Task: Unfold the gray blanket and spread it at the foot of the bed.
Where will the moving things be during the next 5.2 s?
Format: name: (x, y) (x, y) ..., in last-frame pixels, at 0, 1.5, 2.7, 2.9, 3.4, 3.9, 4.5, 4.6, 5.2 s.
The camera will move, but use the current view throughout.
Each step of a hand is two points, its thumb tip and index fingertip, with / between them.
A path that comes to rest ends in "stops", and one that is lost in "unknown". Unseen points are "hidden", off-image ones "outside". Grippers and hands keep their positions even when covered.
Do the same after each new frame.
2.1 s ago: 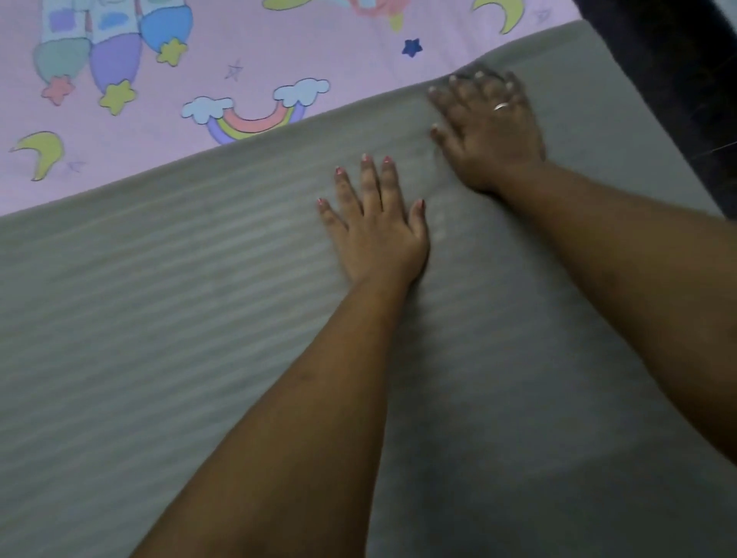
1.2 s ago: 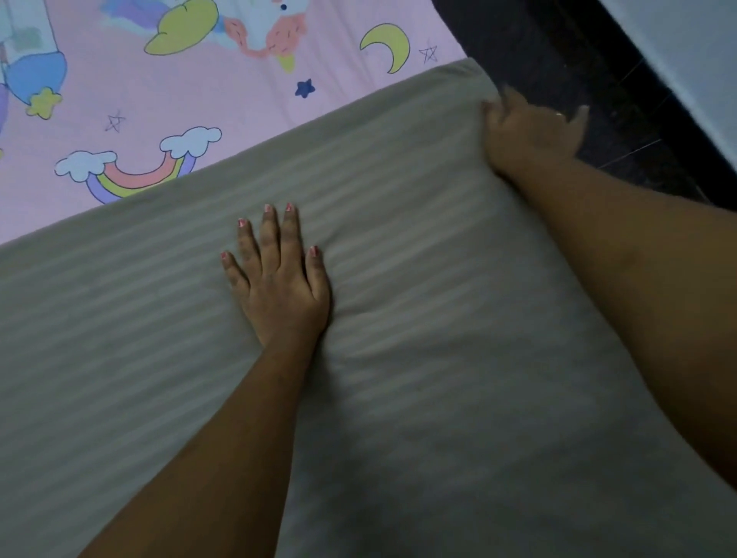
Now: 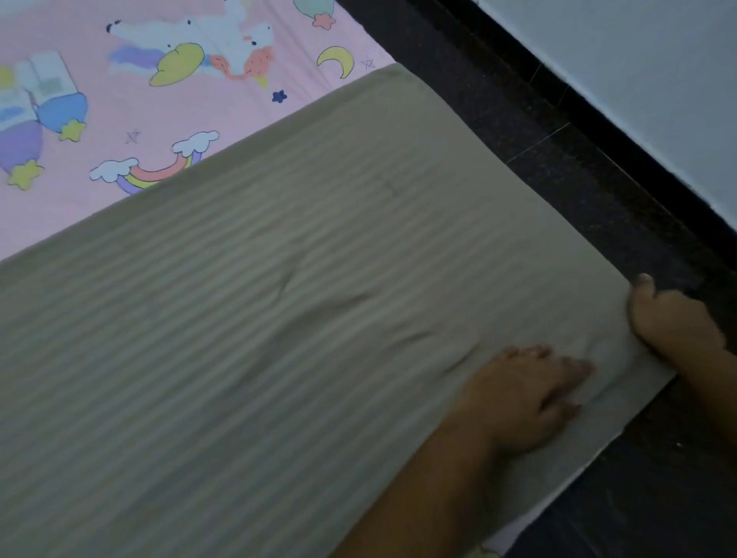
gray striped blanket: (242, 380) (252, 371) (248, 374) (251, 365) (231, 403) (218, 407) (213, 410) (196, 423) (204, 425)
left hand: (574, 396)/(578, 357) (341, 307)/(315, 259) (168, 450)/(161, 404) outside/(52, 531) outside outside outside outside outside
right hand: (642, 274)/(665, 311) (372, 248)/(373, 217) (233, 420)/(234, 367) outside (88, 369)/(117, 310) outside outside outside (74, 404)/(87, 341)

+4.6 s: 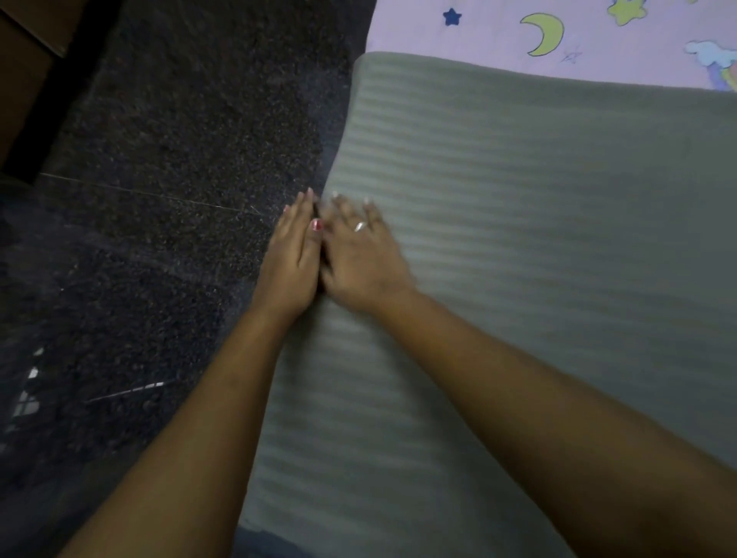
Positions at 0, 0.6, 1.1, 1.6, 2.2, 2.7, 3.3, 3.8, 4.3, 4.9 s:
gray striped blanket: (622, 334) (656, 329) (614, 313) (580, 320) (495, 320) (530, 295) (584, 304) (613, 316) (599, 305) (599, 305)
left hand: (316, 223)/(309, 196) (429, 303)/(425, 263) (475, 275)/(471, 240) outside/(697, 306) (691, 223)/(653, 183) outside outside outside outside outside
right hand: (314, 254)/(312, 207) (590, 244)/(607, 198) (377, 521)/(383, 485) outside outside outside outside outside outside outside

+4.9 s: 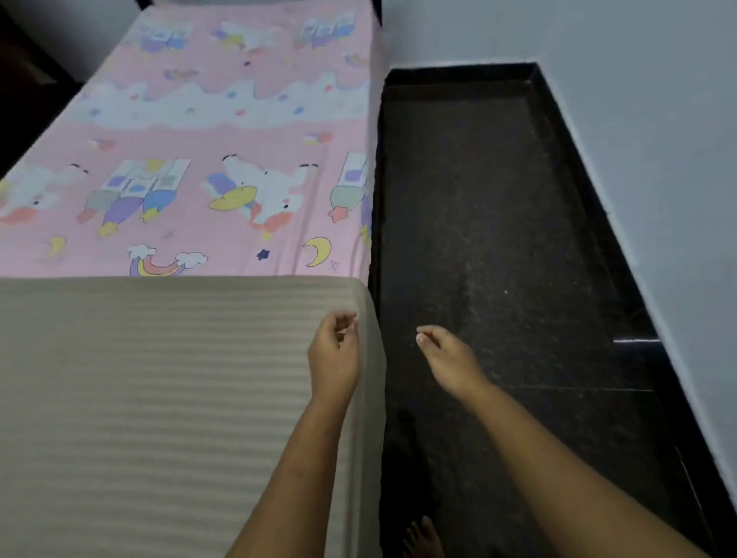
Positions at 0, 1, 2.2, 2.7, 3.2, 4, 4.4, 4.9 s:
gray striped blanket: (150, 414) (138, 464) (148, 491) (162, 487) (155, 477) (130, 482) stops
left hand: (351, 324)/(357, 316) (361, 270)/(355, 269) (388, 297)/(383, 287) (384, 302)/(378, 290) (378, 295)/(378, 279) (342, 203)/(314, 187) (304, 194)/(279, 191) (296, 138)/(281, 147)
right hand: (420, 335)/(415, 329) (358, 268)/(371, 284) (392, 281)/(386, 287) (365, 271)/(353, 292) (386, 317)/(384, 322) (388, 187)/(386, 178) (328, 184)/(322, 182) (300, 158)/(292, 162)

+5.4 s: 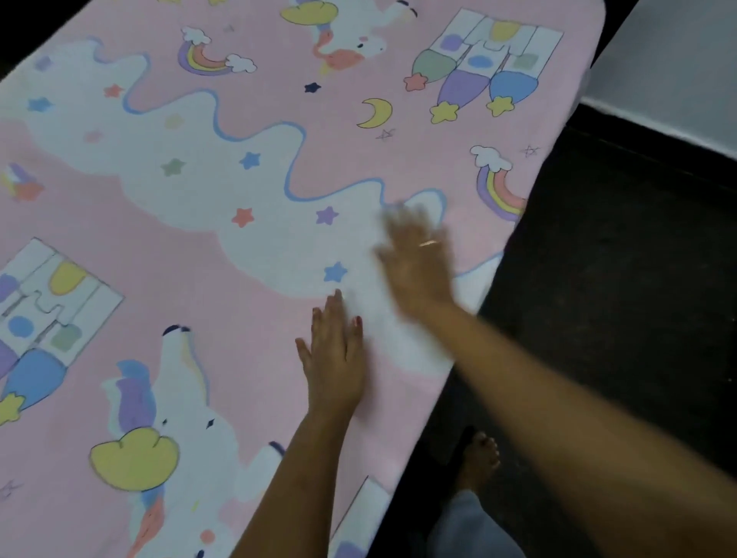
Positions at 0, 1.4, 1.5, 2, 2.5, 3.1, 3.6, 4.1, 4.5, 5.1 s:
pink unicorn bedsheet: (242, 219) (242, 219) (242, 219) (310, 144) (311, 150) (311, 157) (210, 214) stops
left hand: (352, 318)/(335, 291) (540, 80)/(501, 68) (548, 72)/(508, 60) (567, 63)/(534, 27) (575, 59)/(539, 21) (567, 41)/(545, 17) (506, 3)/outside outside outside unknown
right hand: (382, 244)/(388, 211) (521, 33)/(535, 12) (541, 18)/outside (582, 34)/(565, 48) (598, 60)/(588, 71) (593, 57)/(596, 61) outside outside outside unknown

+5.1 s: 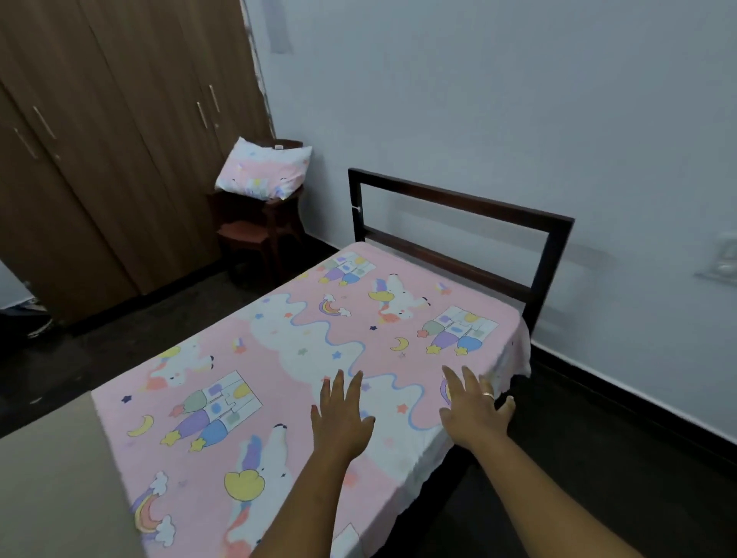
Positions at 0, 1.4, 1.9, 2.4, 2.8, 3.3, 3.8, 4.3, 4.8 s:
left hand: (370, 410)/(355, 367) outside outside outside outside outside outside outside outside
right hand: (443, 402)/(447, 361) outside outside outside outside outside outside outside outside

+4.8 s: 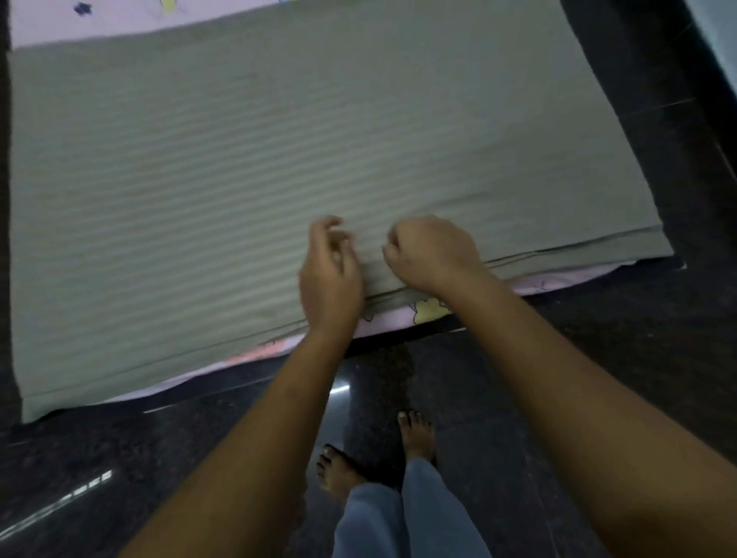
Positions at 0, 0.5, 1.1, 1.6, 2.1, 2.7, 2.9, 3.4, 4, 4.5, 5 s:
left hand: (348, 242)/(344, 218) (406, 265)/(381, 232) (308, 245)/(274, 202) (87, 296)/(26, 286) outside outside (6, 167)/(13, 164) outside/(11, 91) outside outside outside
right hand: (388, 239)/(392, 241) (549, 204)/(574, 186) (436, 212)/(448, 188) (213, 264)/(240, 235) outside (28, 266)/(20, 231) (67, 159)/(112, 140) (55, 79)/(91, 62) (138, 2)/(182, 6) outside outside

